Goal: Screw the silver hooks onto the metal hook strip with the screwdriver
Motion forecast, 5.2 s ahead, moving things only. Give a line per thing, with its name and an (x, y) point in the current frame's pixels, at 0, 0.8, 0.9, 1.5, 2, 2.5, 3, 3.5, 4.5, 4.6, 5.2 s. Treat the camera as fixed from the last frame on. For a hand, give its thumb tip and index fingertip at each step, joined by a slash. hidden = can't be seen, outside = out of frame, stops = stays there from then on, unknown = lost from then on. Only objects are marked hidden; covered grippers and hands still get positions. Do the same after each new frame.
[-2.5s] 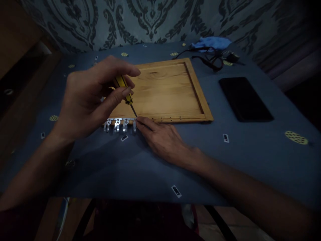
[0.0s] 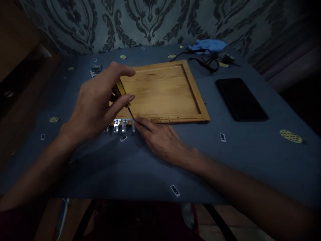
yellow and black screwdriver: (125, 97) (122, 94) (119, 92) (124, 96) (129, 100) (128, 100) (127, 99) (128, 100) (127, 97) stops
left hand: (137, 97)/(136, 75) (134, 96)/(133, 67) (135, 95)/(131, 65) (132, 96)/(134, 75) (137, 100)/(138, 87) (137, 101)/(136, 87) (136, 101)/(135, 87) (137, 102)/(136, 87) (133, 99)/(146, 79) (135, 99)/(146, 79) (136, 97)/(142, 78)

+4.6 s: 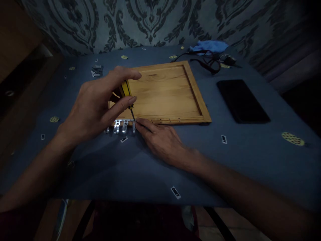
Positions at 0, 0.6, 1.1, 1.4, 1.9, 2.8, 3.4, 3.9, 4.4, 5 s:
yellow and black screwdriver: (128, 98) (128, 98) (128, 98) (128, 98) (124, 93) (127, 97) stops
left hand: (136, 100)/(147, 80) (137, 98)/(144, 79) (137, 99)/(146, 79) (133, 100)/(149, 80) (132, 94)/(140, 69) (134, 99)/(137, 81) (138, 97)/(146, 81) (136, 97)/(137, 82) (136, 95)/(140, 82) (135, 97)/(138, 86)

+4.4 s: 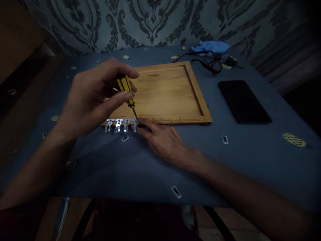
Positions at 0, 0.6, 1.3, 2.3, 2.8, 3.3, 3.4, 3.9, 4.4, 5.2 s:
yellow and black screwdriver: (129, 96) (129, 97) (131, 98) (130, 97) (131, 97) (129, 97) (129, 96) (127, 93) (129, 96) (135, 101)
left hand: (139, 95)/(142, 82) (137, 96)/(140, 85) (138, 97)/(147, 85) (137, 94)/(147, 79) (138, 94)/(146, 78) (136, 94)/(145, 76) (136, 95)/(144, 75) (135, 89)/(136, 73) (133, 94)/(137, 78) (140, 102)/(149, 88)

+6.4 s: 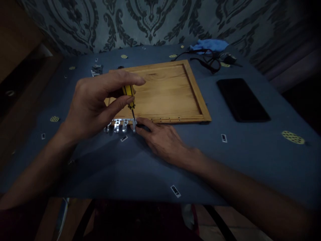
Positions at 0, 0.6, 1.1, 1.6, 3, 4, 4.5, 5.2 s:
left hand: (137, 98)/(147, 85) (136, 100)/(146, 86) (135, 96)/(142, 79) (135, 97)/(146, 82) (134, 97)/(144, 83) (135, 98)/(146, 86) (132, 94)/(143, 81) (135, 97)/(143, 84)

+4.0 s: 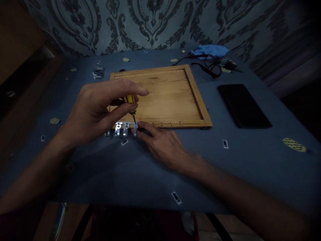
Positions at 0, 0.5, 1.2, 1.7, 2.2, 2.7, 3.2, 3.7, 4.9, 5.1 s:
left hand: (138, 104)/(149, 92) (134, 100)/(146, 87) (137, 103)/(145, 90) (136, 102)/(147, 90) (137, 103)/(142, 87) (136, 104)/(139, 87) (136, 104)/(141, 87) (133, 104)/(142, 88) (134, 104)/(148, 79) (133, 103)/(147, 80)

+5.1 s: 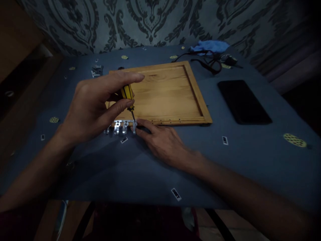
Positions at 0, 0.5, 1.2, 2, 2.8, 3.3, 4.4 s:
yellow and black screwdriver: (129, 100) (124, 95) (128, 101) stops
left hand: (131, 100)/(145, 76) (131, 94)/(137, 70) (133, 104)/(147, 83) (137, 106)/(149, 88) (139, 101)/(152, 85) (137, 104)/(148, 88) (138, 107)/(147, 92)

